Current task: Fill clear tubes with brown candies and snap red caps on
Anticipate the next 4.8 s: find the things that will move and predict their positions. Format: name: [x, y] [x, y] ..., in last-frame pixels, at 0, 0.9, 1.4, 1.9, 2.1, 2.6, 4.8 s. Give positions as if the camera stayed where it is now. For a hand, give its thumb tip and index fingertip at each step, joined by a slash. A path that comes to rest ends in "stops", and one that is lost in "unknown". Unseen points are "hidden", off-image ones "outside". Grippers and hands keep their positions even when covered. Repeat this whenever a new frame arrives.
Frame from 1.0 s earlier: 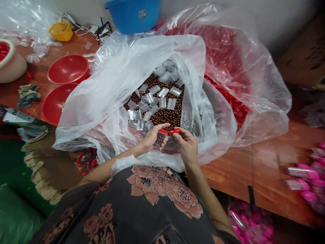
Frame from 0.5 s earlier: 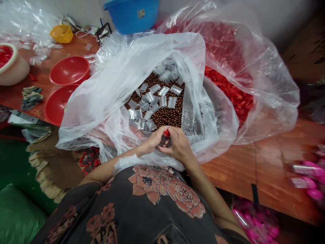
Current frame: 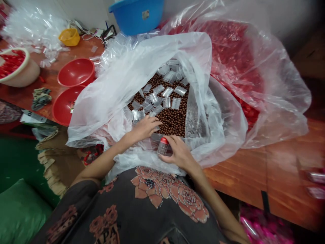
clear candy tube with red cap: [163, 146] [162, 135] [165, 124] [144, 148] [146, 147] [152, 145] [120, 126]
large white plastic bag of brown candies: [160, 103] [163, 101] [163, 101] [164, 101] [164, 101] [167, 101] [166, 98]
left hand: [158, 129]/[163, 125] [136, 131]/[136, 119] unknown
right hand: [160, 154]/[162, 137] [161, 142]/[158, 127] [165, 130]/[164, 115] [148, 153]/[140, 137] [146, 154]/[139, 139] [154, 151]/[145, 138] unknown

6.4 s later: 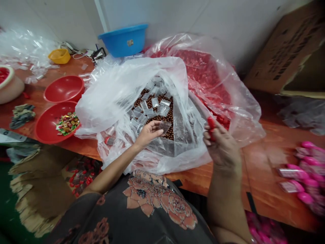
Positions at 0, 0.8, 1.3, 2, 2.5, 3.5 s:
clear candy tube: [163, 127] [161, 132] [159, 134] [160, 138] [160, 140] [161, 141]
red plastic cap: [211, 125] [173, 122] [164, 128] [163, 131] [161, 131] [162, 135]
left hand: [165, 131]/[164, 124] [163, 136]/[166, 130] [163, 138]/[166, 132] [162, 141]/[166, 135] [161, 135]/[168, 137] [159, 130]/[164, 145]
right hand: [215, 127]/[209, 120] [172, 130]/[176, 114] [165, 137]/[165, 126] [167, 139]/[163, 130] [166, 140]/[164, 131] [168, 142]/[165, 133]

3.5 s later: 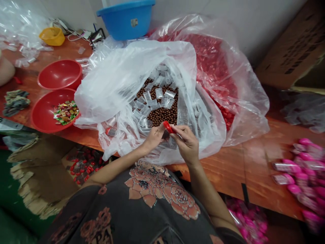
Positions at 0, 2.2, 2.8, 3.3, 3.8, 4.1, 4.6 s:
clear candy tube: [166, 133] [115, 132] [111, 135] [113, 137] stops
red plastic cap: [168, 127] [118, 130] [115, 134] stops
clear candy tube: hidden hidden hidden [157, 119] [166, 118] [166, 117] [167, 121]
red plastic cap: hidden hidden hidden [235, 125] [237, 134] [207, 132] [192, 123]
left hand: [166, 122]/[168, 138] [123, 129]/[122, 124] [118, 127]/[121, 121] [158, 120]/[157, 116] [171, 121]/[167, 117] [172, 121]/[168, 114] [169, 124]/[169, 116]

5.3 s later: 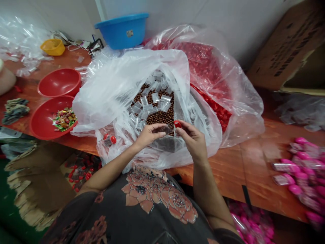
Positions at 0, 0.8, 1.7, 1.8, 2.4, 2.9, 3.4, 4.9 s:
clear candy tube: [162, 129] [166, 133] [165, 141] [164, 141] [152, 144] [110, 143] [105, 149] hidden
red plastic cap: [178, 124] [173, 128] [168, 135] [166, 135] [153, 138] [113, 141] [107, 147] hidden
large white plastic bag of brown candies: [152, 107] [152, 107] [152, 107] [152, 107] [152, 107] [152, 107] [149, 113] [161, 112]
left hand: [166, 134]/[168, 126] [168, 132]/[169, 127] [160, 123]/[175, 132] [160, 123]/[173, 137] [149, 131]/[158, 133] [116, 150]/[113, 138] [108, 148]/[110, 145] unknown
right hand: [177, 129]/[177, 120] [165, 141]/[174, 125] [166, 141]/[169, 129] [160, 147]/[166, 129] [150, 153]/[154, 132] [139, 155]/[134, 147] [122, 168]/[113, 163] [129, 146]/[126, 139]

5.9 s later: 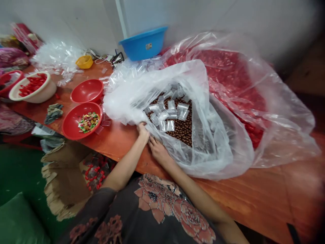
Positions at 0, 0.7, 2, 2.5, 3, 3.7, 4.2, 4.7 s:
clear candy tube: hidden hidden [165, 134] [170, 130] [172, 128] [177, 128] [179, 131] [179, 134]
red plastic cap: hidden hidden hidden hidden [260, 150] [225, 148] [203, 133] [203, 132]
right hand: [152, 147]/[146, 139] [154, 165]/[149, 157] [241, 136]/[243, 135] unknown

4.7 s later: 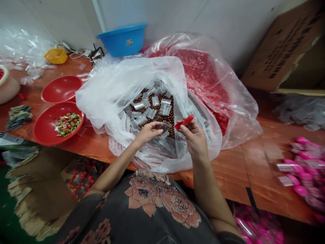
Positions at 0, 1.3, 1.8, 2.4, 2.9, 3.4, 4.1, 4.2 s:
clear candy tube: [164, 127] [164, 134] [165, 135] [163, 137] [161, 144] [160, 147] [150, 141] [152, 140]
red plastic cap: [184, 123] [173, 132] [172, 129] [170, 131] [162, 137] [160, 140] [154, 135] [156, 134]
left hand: [164, 131]/[164, 125] [167, 137]/[167, 131] [166, 140]/[167, 131] [165, 142]/[167, 133] [156, 126]/[167, 130] [160, 132]/[168, 132] [143, 123]/[157, 131] [146, 124]/[160, 133]
right hand: [181, 126]/[183, 119] [179, 131]/[173, 127] [174, 132]/[171, 123] [172, 137]/[167, 126] [158, 148]/[162, 133] [157, 151]/[158, 137] [167, 129]/[165, 129] [166, 127]/[165, 127]

